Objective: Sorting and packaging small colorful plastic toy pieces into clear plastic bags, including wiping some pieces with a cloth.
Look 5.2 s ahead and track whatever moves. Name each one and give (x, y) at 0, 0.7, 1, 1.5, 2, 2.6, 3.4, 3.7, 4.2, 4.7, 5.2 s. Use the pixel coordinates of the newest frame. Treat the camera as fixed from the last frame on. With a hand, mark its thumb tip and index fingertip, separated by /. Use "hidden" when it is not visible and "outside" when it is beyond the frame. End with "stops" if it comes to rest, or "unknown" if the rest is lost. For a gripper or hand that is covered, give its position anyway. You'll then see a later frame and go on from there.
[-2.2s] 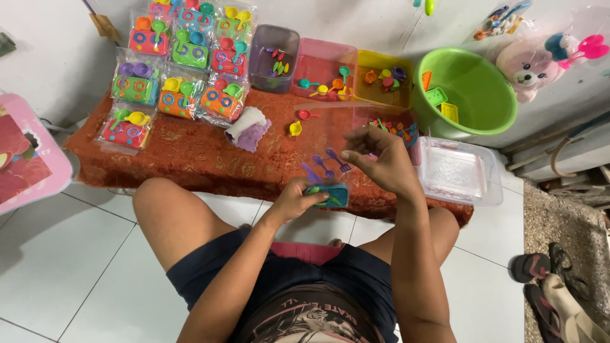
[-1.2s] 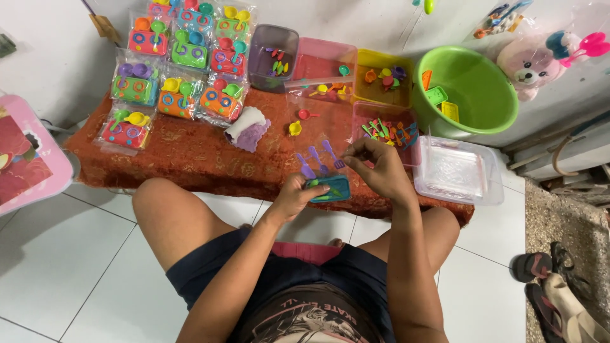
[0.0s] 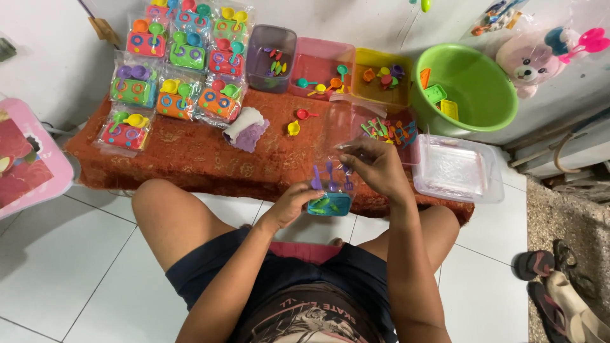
clear plastic bag with blue toy stove and utensils: (334, 171) (329, 167) (333, 171) (335, 162) (338, 159) (336, 163) (329, 158) (322, 147) (321, 159) (323, 168) (324, 170)
left hand: (323, 191)/(322, 198) (319, 180)/(330, 190) (324, 191)/(321, 200) (323, 187)/(328, 184) (327, 194)/(331, 180) (319, 196)/(328, 187) (311, 182)/(324, 172) (319, 192)/(320, 166) (329, 193)/(324, 169) (329, 195)/(323, 175) (330, 192)/(324, 182)
right hand: (342, 159)/(341, 152) (339, 167)/(342, 151) (335, 170)/(338, 155) (329, 166)/(333, 154) (334, 159)/(336, 149) (325, 171)/(332, 164) (338, 158)/(339, 148) (343, 174)/(344, 165) (343, 175)/(346, 175) (341, 178)/(345, 175) (338, 182)/(344, 180)

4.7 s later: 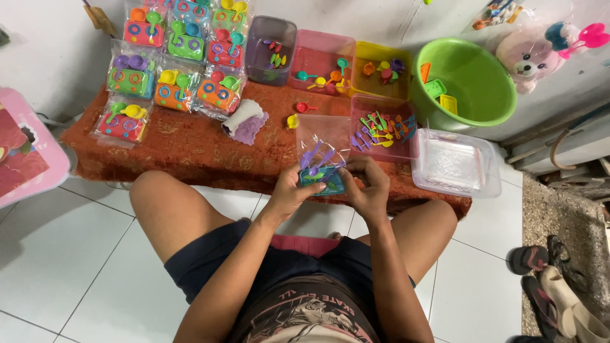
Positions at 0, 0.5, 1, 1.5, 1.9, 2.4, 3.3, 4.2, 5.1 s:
left hand: (329, 188)/(323, 168) (329, 184)/(323, 174) (330, 190)/(326, 172) (330, 190)/(325, 175) (331, 192)/(329, 174) (329, 182)/(325, 168) (328, 185)/(325, 165) (332, 187)/(326, 173) (316, 166)/(318, 160)
right hand: (340, 170)/(344, 168) (338, 174)/(343, 173) (348, 163)/(354, 162) (343, 166)/(351, 162) (349, 160)/(354, 157) (342, 165)/(348, 166) (349, 161)/(353, 162) (342, 167)/(348, 173) (350, 163)/(358, 162)

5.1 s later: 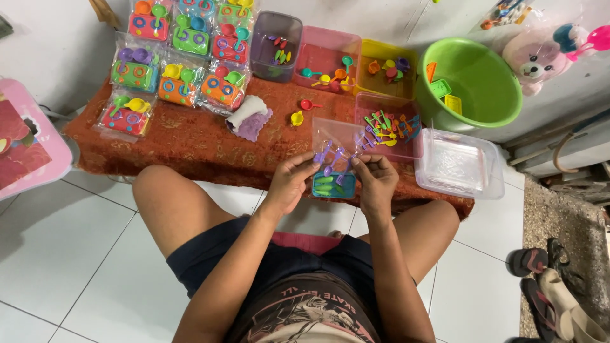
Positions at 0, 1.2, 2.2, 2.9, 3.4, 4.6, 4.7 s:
clear plastic bag with blue toy stove and utensils: (335, 164) (334, 166) (331, 156) (344, 173) (341, 175) (342, 150) (339, 133)
left hand: (319, 162)/(321, 156) (324, 168)/(322, 164) (325, 172)/(317, 154) (324, 184)/(335, 168) (319, 181)/(332, 171) (320, 167)/(300, 138) (335, 174)/(310, 136)
right hand: (353, 160)/(361, 159) (354, 159)/(363, 155) (333, 176)/(346, 163) (352, 155)/(353, 154) (344, 159)/(353, 158) (346, 141)/(343, 128) (336, 143)/(333, 132)

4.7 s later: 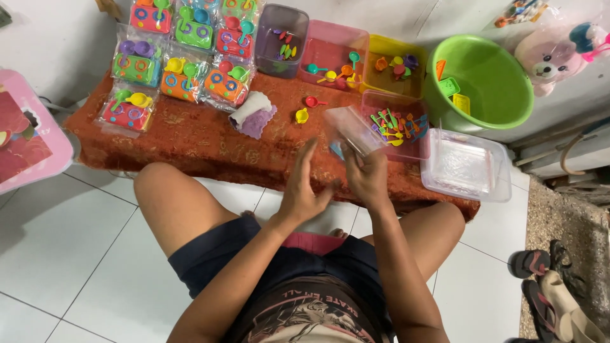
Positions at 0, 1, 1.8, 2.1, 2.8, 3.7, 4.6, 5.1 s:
clear plastic bag with blue toy stove and utensils: (348, 136) (270, 126) (317, 155) (330, 172) (335, 206) (340, 178) (295, 144) (287, 140)
small yellow toy pot: (302, 115) (307, 121) (344, 106) (346, 137) (350, 181) (331, 188) (302, 162) (296, 160)
left hand: (342, 179)/(318, 139) (258, 120)/(270, 112) (316, 146)/(324, 145) (341, 158)/(349, 159) (343, 186)/(352, 181) (335, 169)/(350, 160) (285, 140)/(292, 132) (277, 141)/(283, 135)
right hand: (345, 147)/(342, 135) (302, 124)/(304, 117) (363, 112)/(342, 102) (340, 149)/(342, 140) (352, 176)/(354, 171) (356, 169)/(369, 142) (329, 113)/(329, 115) (318, 104)/(319, 100)

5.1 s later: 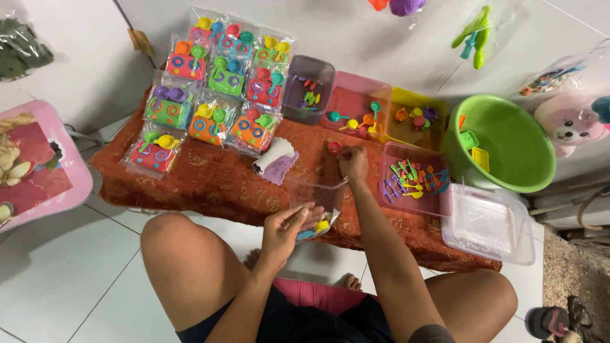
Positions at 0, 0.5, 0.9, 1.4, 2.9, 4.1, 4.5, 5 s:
clear plastic bag with blue toy stove and utensils: (315, 208) (329, 217) (348, 232) (370, 240) (364, 243) (318, 170) (315, 180) (320, 177)
small yellow toy pot: (322, 226) (333, 239) (346, 253) (363, 269) (366, 265) (326, 183) (324, 191) (326, 191)
small red toy pan: (335, 147) (372, 159) (400, 196) (417, 219) (383, 271) hidden hidden hidden
yellow toy frying pan: (352, 124) (352, 124) (352, 124) (352, 124) (352, 124) (352, 124) (352, 124) (356, 138)
left hand: (306, 209)/(312, 201) (322, 219)/(324, 210) (338, 231)/(342, 221) (369, 248)/(367, 236) (360, 242)/(358, 231) (308, 169)/(312, 167) (302, 186)/(304, 177) (311, 179)/(318, 172)
right hand: (341, 156)/(342, 153) (384, 152)/(388, 155) (393, 185)/(400, 179) (405, 205)/(406, 196) (416, 199)/(402, 190) (321, 265)/(312, 261) (377, 137)/(373, 133) (353, 145)/(362, 132)

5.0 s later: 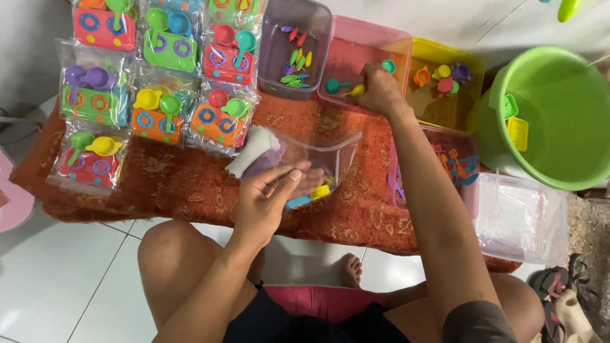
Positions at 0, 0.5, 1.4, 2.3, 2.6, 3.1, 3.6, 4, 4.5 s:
clear plastic bag with blue toy stove and utensils: (313, 171) (331, 167) (353, 168) (357, 174) (357, 171) (368, 154) (365, 147) (355, 128) (356, 127)
small yellow toy pot: (321, 191) (334, 197) (350, 196) (358, 202) (357, 196) (371, 184) (372, 184) (366, 165) (371, 161)
yellow toy frying pan: (357, 91) (392, 59) (396, 132) (375, 170) (370, 166) (396, 148) (355, 170) (340, 155) (347, 156)
left hand: (300, 177)/(309, 164) (320, 167)/(327, 157) (348, 169)/(354, 160) (351, 172)/(358, 162) (353, 171)/(357, 161) (362, 194)/(361, 169) (364, 188)/(362, 180) (357, 171)/(352, 163) (345, 163)/(346, 168)
right hand: (353, 98)/(365, 81) (391, 81)/(388, 48) (376, 146)/(392, 117) (375, 144)/(382, 141) (364, 163)/(385, 100) (398, 133)/(408, 124) (391, 140)/(394, 117) (365, 161)/(369, 146) (369, 151)/(373, 147)

